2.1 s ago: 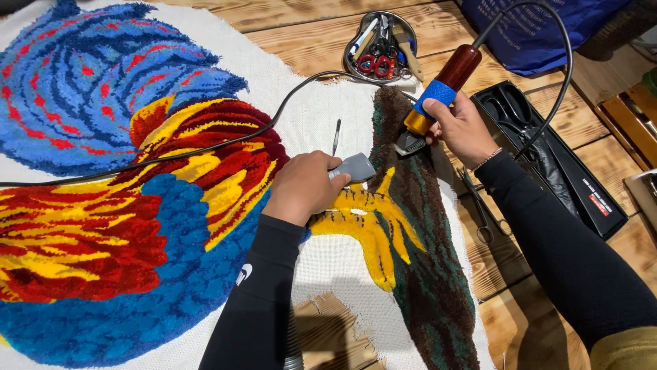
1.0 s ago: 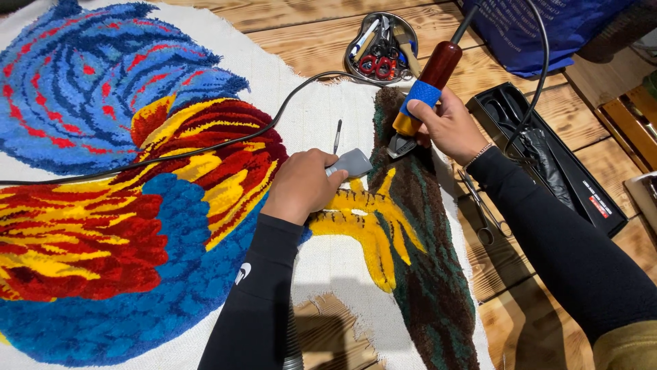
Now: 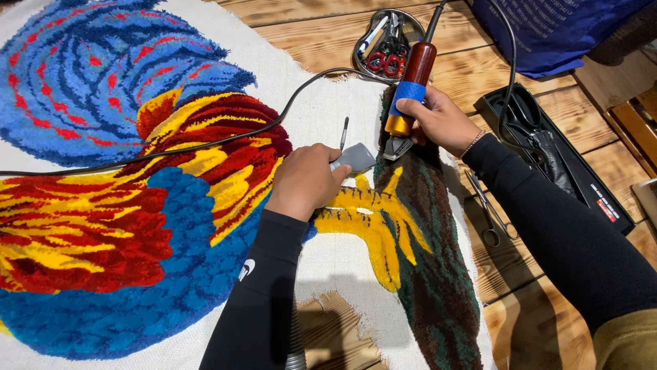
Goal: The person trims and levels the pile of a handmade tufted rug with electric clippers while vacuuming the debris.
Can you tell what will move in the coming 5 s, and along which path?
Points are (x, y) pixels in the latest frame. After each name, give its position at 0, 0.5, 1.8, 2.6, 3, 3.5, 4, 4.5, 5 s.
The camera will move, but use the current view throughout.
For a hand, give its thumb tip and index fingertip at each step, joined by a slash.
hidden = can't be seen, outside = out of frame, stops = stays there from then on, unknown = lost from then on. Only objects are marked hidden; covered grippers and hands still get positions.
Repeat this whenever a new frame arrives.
red and gold electric clippers with blue grip: (411, 98) (487, 85) (462, 116) (450, 117) (450, 111) (433, 107) (478, 101) (462, 106) (462, 107)
gray vacuum nozzle with hose: (353, 160) (383, 142) (372, 168) (359, 165) (355, 165) (358, 163) (380, 160) (367, 167) (368, 167)
left hand: (347, 170)/(339, 158) (377, 152)/(367, 145) (366, 178)/(353, 165) (353, 177)/(345, 165) (348, 176)/(342, 165) (351, 174)/(344, 163) (373, 170)/(364, 163) (359, 177)/(352, 167) (360, 175)/(354, 164)
right hand: (400, 105)/(400, 105) (475, 78)/(471, 92) (441, 135)/(451, 112) (431, 136)/(445, 107) (431, 128)/(443, 107) (414, 122)/(420, 107) (462, 104)/(469, 103) (445, 112)/(454, 106) (447, 110)/(451, 109)

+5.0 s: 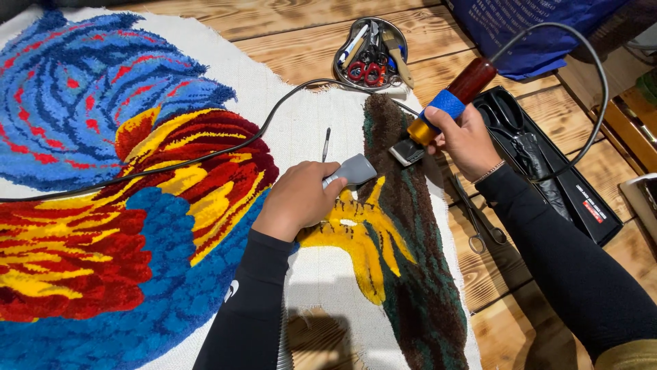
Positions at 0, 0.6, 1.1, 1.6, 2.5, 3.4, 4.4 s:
red and gold electric clippers with blue grip: (446, 109) (440, 111) (431, 116) (442, 109) (426, 110) stops
left hand: (343, 181)/(339, 170) (343, 182)/(340, 173) (343, 183)/(339, 173) (337, 182)/(334, 174) (335, 181)/(331, 170) (330, 181)/(326, 172) (330, 182)/(325, 173)
right hand: (430, 112)/(436, 111) (423, 115)/(432, 112) (417, 117)/(421, 121) (424, 112)/(434, 110) (410, 113)/(418, 104) (403, 118)/(414, 107) (404, 114)/(415, 105)

